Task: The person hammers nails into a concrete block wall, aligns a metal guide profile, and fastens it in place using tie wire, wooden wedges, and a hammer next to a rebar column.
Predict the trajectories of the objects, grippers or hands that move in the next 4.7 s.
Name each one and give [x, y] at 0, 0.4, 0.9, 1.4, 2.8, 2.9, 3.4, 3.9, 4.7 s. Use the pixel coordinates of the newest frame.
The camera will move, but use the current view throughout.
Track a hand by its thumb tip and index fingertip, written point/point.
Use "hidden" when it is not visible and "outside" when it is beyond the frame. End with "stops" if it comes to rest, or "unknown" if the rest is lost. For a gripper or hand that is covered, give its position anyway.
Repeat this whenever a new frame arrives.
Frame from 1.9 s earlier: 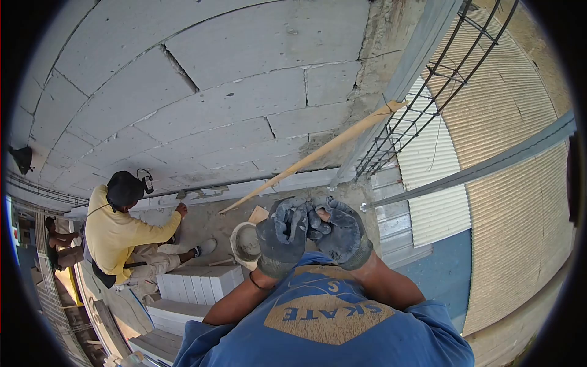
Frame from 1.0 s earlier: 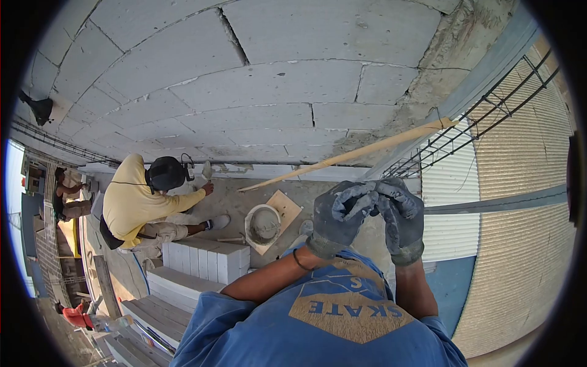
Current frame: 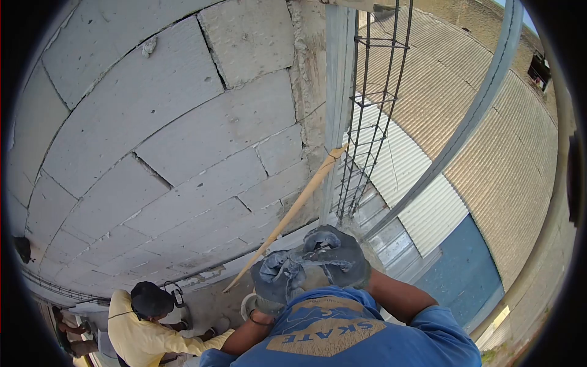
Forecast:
claw hammer: hidden hidden hidden hidden [326, 366] [326, 366] hidden hidden [314, 222]
thin tie wire with nail: [304, 262] [295, 262] [294, 221] [290, 108] hidden hidden hidden hidden [166, 200]
left hand: [289, 257]/[292, 257] [290, 245]/[296, 252] [299, 222]/[298, 213] [279, 118]/[280, 107] [284, 315]/[281, 316] [299, 314]/[295, 315] [300, 310]/[298, 308] unknown
right hand: [318, 264]/[304, 259] [323, 253]/[304, 242] [322, 225]/[308, 209] [303, 95]/[299, 114] [342, 360]/[340, 361] outside [333, 339]/[331, 340] unknown

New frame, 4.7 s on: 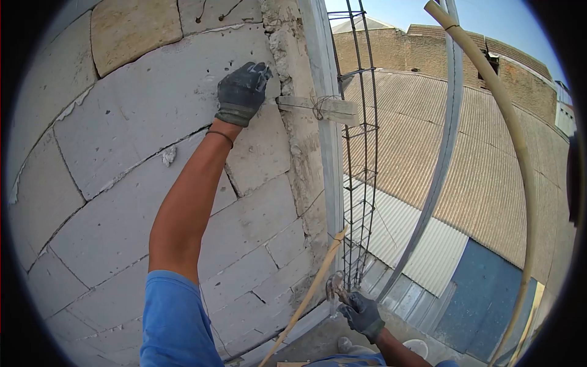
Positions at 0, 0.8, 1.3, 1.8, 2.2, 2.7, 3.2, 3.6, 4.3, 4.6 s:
claw hammer: [340, 294] [313, 166] [293, 92] [286, 110] [294, 111] [282, 68] [276, 58] [285, 58] [284, 58] [271, 75]
thin tie wire with nail: [205, 298] [196, 268] [206, 313] [204, 268] [217, 188] [253, 73] [212, 230] [212, 211] [208, 213] [199, 239]
left hand: [266, 76]/[263, 69] [264, 78]/[266, 69] [265, 78]/[266, 69] [267, 81]/[270, 73] [269, 80]/[269, 70] [250, 72]/[252, 63] [255, 86]/[248, 75] [277, 82]/[274, 71] [271, 77]/[265, 81] [262, 110]/[261, 104]
right hand: [340, 308]/[344, 302] [315, 196]/[317, 172] [282, 110]/[292, 102] [277, 109]/[286, 117] [269, 110]/[278, 121] [253, 65]/[265, 69] [262, 66]/[272, 67] [273, 67]/[284, 70] [263, 72]/[283, 73] [259, 90]/[271, 89]

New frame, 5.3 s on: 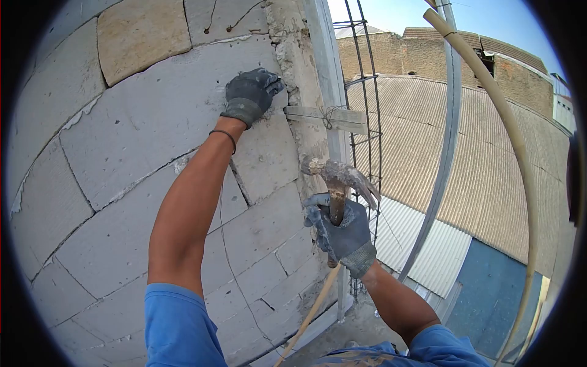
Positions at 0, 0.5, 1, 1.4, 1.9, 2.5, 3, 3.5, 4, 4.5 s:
claw hammer: [337, 206] [305, 173] [302, 107] [297, 112] [305, 110] [301, 105] [319, 96] [295, 112] [292, 106] [291, 115]
thin tie wire with nail: [223, 234] [222, 242] [225, 300] [229, 281] [229, 272] [225, 280] [224, 225] [224, 227] [237, 224] [233, 232]
left hand: [281, 84]/[274, 82] [284, 85]/[277, 83] [288, 86]/[277, 82] [284, 87]/[277, 87] [281, 85]/[276, 83] [282, 87]/[276, 85] [269, 92]/[266, 84] [259, 100]/[260, 94] [256, 101]/[260, 93] [255, 104]/[261, 98]
right hand: [310, 206]/[309, 203] [295, 176]/[304, 171] [290, 118]/[302, 112] [293, 114]/[300, 121] [295, 120]/[306, 118] [294, 114]/[305, 115] [301, 113]/[307, 113] [290, 121]/[297, 122] [289, 115]/[297, 118] [280, 130]/[290, 124]

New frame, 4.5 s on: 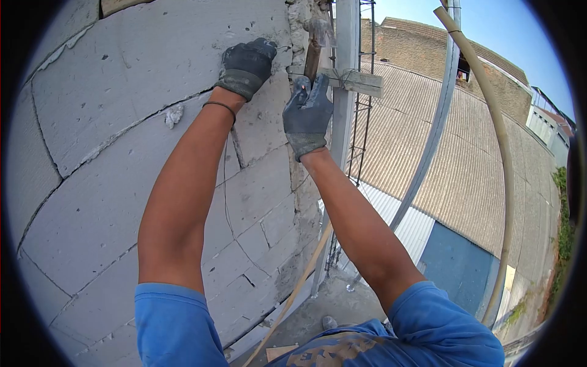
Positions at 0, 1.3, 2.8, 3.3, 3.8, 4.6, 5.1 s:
claw hammer: [312, 69] [305, 99] hidden hidden hidden hidden hidden
thin tie wire with nail: [226, 197] [222, 186] hidden hidden hidden [284, 18] [253, 8]
right hand: [300, 81]/[308, 78] [304, 125]/[309, 121] unknown

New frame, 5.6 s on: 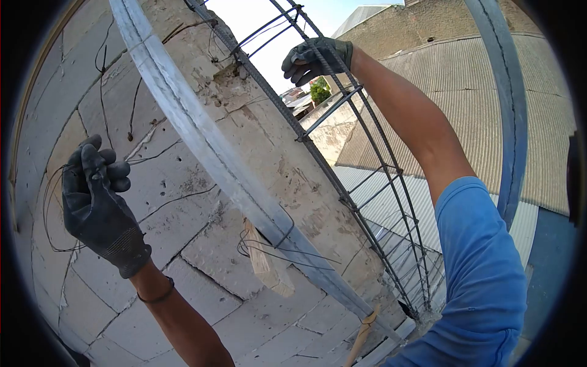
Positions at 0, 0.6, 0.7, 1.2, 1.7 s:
thin tie wire with nail: [128, 162] [151, 161] [155, 159] [160, 166] [178, 159]
left hand: [94, 152]/[97, 140] [103, 154]/[105, 143] [108, 153]/[110, 143] [112, 162]/[115, 154] [141, 155]/[141, 144]
right hand: [297, 59]/[286, 67] [290, 84]/[283, 97] [294, 87]/[286, 100] [301, 86]/[283, 102] [287, 97]/[279, 86]

